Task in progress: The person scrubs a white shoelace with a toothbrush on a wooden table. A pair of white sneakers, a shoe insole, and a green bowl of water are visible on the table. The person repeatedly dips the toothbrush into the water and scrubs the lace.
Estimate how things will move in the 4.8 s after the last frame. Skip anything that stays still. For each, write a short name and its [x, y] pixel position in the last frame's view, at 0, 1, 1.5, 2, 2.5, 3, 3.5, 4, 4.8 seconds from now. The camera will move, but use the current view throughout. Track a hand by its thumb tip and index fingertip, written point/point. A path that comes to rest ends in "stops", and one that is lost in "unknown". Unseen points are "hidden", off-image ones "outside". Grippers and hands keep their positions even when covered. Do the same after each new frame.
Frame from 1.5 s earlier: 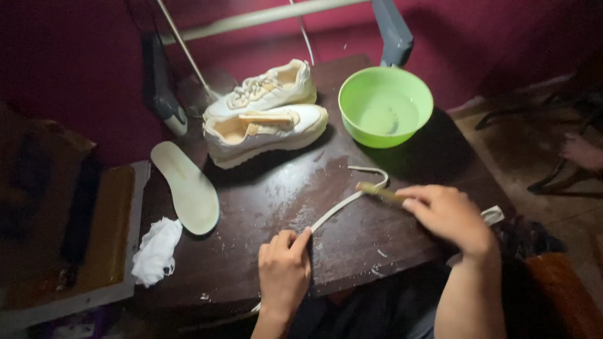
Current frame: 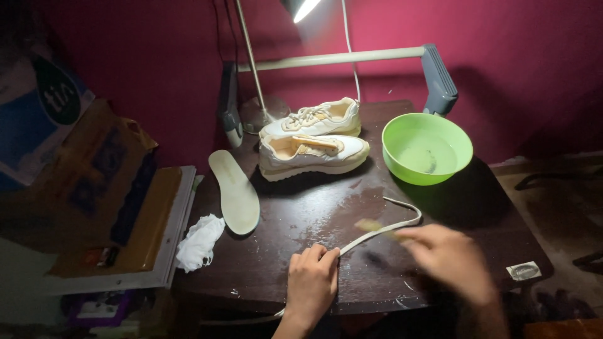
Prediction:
yellow toothbrush: [386, 232] [366, 248] [401, 232] [430, 215] [416, 222] [383, 234] [367, 242] [371, 241] [361, 248]
white shoelace: [358, 241] [370, 235] [358, 240] [363, 237] [360, 238] [357, 241] [360, 237] stops
left hand: [339, 261]/[339, 253] [335, 265]/[336, 254] [333, 264]/[335, 254] [334, 264]/[334, 255] [332, 262]/[333, 257] [332, 262]/[333, 257] [331, 260]/[331, 258] [330, 258]/[331, 257] [330, 261]/[327, 260]
right hand: [407, 245]/[398, 235] [389, 255]/[377, 243] [420, 236]/[410, 234] [448, 223]/[441, 219] [437, 229]/[427, 224] [401, 236]/[393, 234] [379, 244]/[373, 239] [381, 242]/[379, 238] [379, 251]/[372, 246]

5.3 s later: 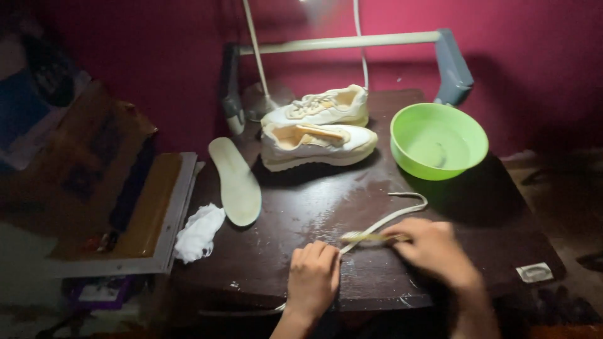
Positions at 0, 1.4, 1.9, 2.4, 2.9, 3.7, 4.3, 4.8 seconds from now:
yellow toothbrush: [373, 237] [389, 220] [371, 240] [397, 217] [420, 202] [362, 228] [396, 198] [401, 194]
white shoelace: [366, 233] [357, 235] [365, 232] [360, 235] [360, 234] [362, 245] [358, 232] [357, 227]
left hand: [339, 257]/[337, 260] [337, 254]/[335, 253] [338, 254]/[333, 256] [338, 255]/[335, 256] [339, 255]/[336, 255] [349, 260]/[342, 261] [323, 256]/[331, 246] [310, 257]/[316, 245]
right hand: [398, 245]/[382, 236] [408, 226]/[401, 218] [391, 243]/[380, 238] [417, 219]/[409, 218] [442, 212]/[435, 208] [376, 238]/[378, 238] [402, 214]/[407, 214] [415, 219]/[410, 201]

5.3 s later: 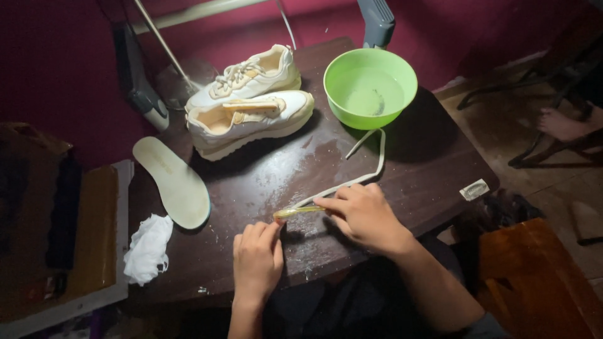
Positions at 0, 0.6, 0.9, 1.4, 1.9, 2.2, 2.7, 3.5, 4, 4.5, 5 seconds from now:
yellow toothbrush: [306, 209] [361, 175] [376, 166] [390, 159] [360, 173] [345, 184] [354, 175] [335, 188] [357, 176] [345, 182] [353, 181]
white shoelace: [316, 197] [316, 194] [318, 191] [323, 187] [318, 192] stops
right hand: [328, 218]/[315, 201] [376, 183]/[364, 176] [397, 170]/[385, 166] [406, 163]/[400, 160] [371, 175]/[369, 173] [357, 183]/[352, 180] [369, 175]/[363, 175] [350, 186]/[345, 183] [374, 176]/[366, 175] [363, 180]/[357, 180] [370, 179]/[361, 179]

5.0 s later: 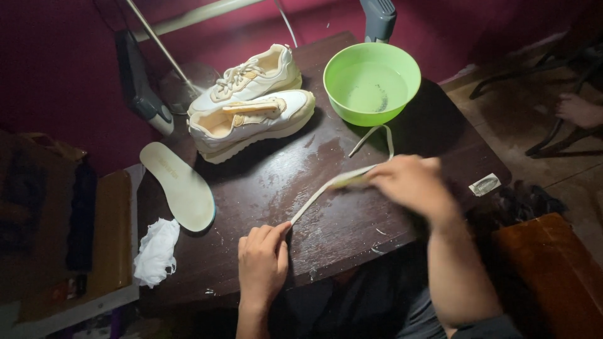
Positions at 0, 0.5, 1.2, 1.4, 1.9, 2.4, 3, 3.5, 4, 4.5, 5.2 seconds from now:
yellow toothbrush: [356, 179] [364, 171] [395, 152] [317, 211] [328, 197] [323, 210] [367, 173] [287, 225] [325, 179] [334, 210] [344, 207]
white shoelace: [318, 194] [320, 193] [325, 193] [322, 193] [324, 200] [328, 192] [323, 193] [336, 183] [329, 199] [349, 188] [345, 194]
left hand: [283, 242]/[289, 225] [284, 242]/[289, 225] [283, 241]/[290, 226] [284, 242]/[288, 225] [287, 240]/[292, 227] [286, 237]/[291, 223] [285, 239]/[291, 224] [297, 249]/[301, 227] [285, 250]/[299, 226] [310, 254]/[311, 231] [314, 257]/[311, 233]
right hand: [373, 177]/[365, 177] [381, 170]/[374, 169] [417, 158]/[408, 155] [341, 212]/[326, 206] [363, 203]/[343, 191] [347, 213]/[334, 205] [386, 180]/[379, 172] [315, 226]/[308, 219] [335, 190]/[337, 181] [344, 202]/[363, 213] [350, 200]/[360, 199]

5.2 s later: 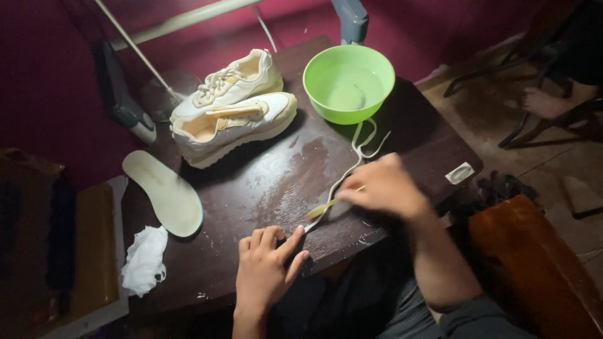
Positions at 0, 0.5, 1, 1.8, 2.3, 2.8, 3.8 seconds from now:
yellow toothbrush: [332, 202] [371, 169] [345, 181] [361, 167] [321, 195] [322, 204] [334, 196]
left hand: [306, 253]/[301, 230] [292, 244]/[290, 228] [291, 244]/[288, 228] [291, 245]/[288, 228] [296, 245]/[289, 228] stops
right hand: [337, 195]/[347, 194] [381, 163]/[384, 172] [353, 174]/[358, 185] [371, 163]/[375, 167] [333, 188]/[341, 192] [329, 197]/[334, 195] [343, 187]/[346, 191]

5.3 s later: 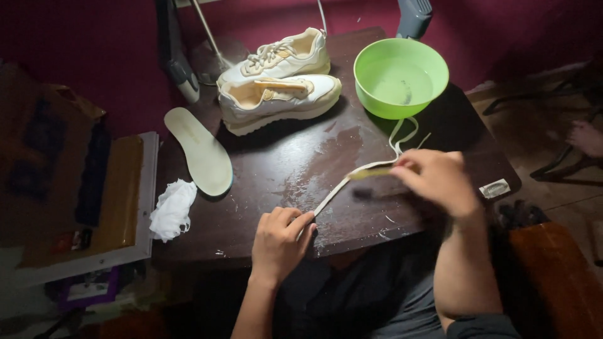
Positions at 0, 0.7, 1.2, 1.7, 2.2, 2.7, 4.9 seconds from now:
yellow toothbrush: [379, 171] [376, 170] [361, 178] [360, 170] [348, 202] [362, 181] [356, 187]
white shoelace: [343, 183] [345, 177] [344, 171] [342, 164] [350, 167] [350, 170] [352, 183]
left hand: [312, 224]/[311, 216] [315, 226]/[313, 224] [327, 243]/[321, 218] [326, 243]/[328, 227] [319, 239]/[324, 225] [315, 233]/[322, 229] unknown
right hand: [392, 170]/[397, 170] [389, 167]/[392, 172] [372, 174]/[375, 177] [374, 169]/[377, 172] [359, 197]/[362, 194] [375, 177]/[378, 178] [369, 182]/[368, 180]

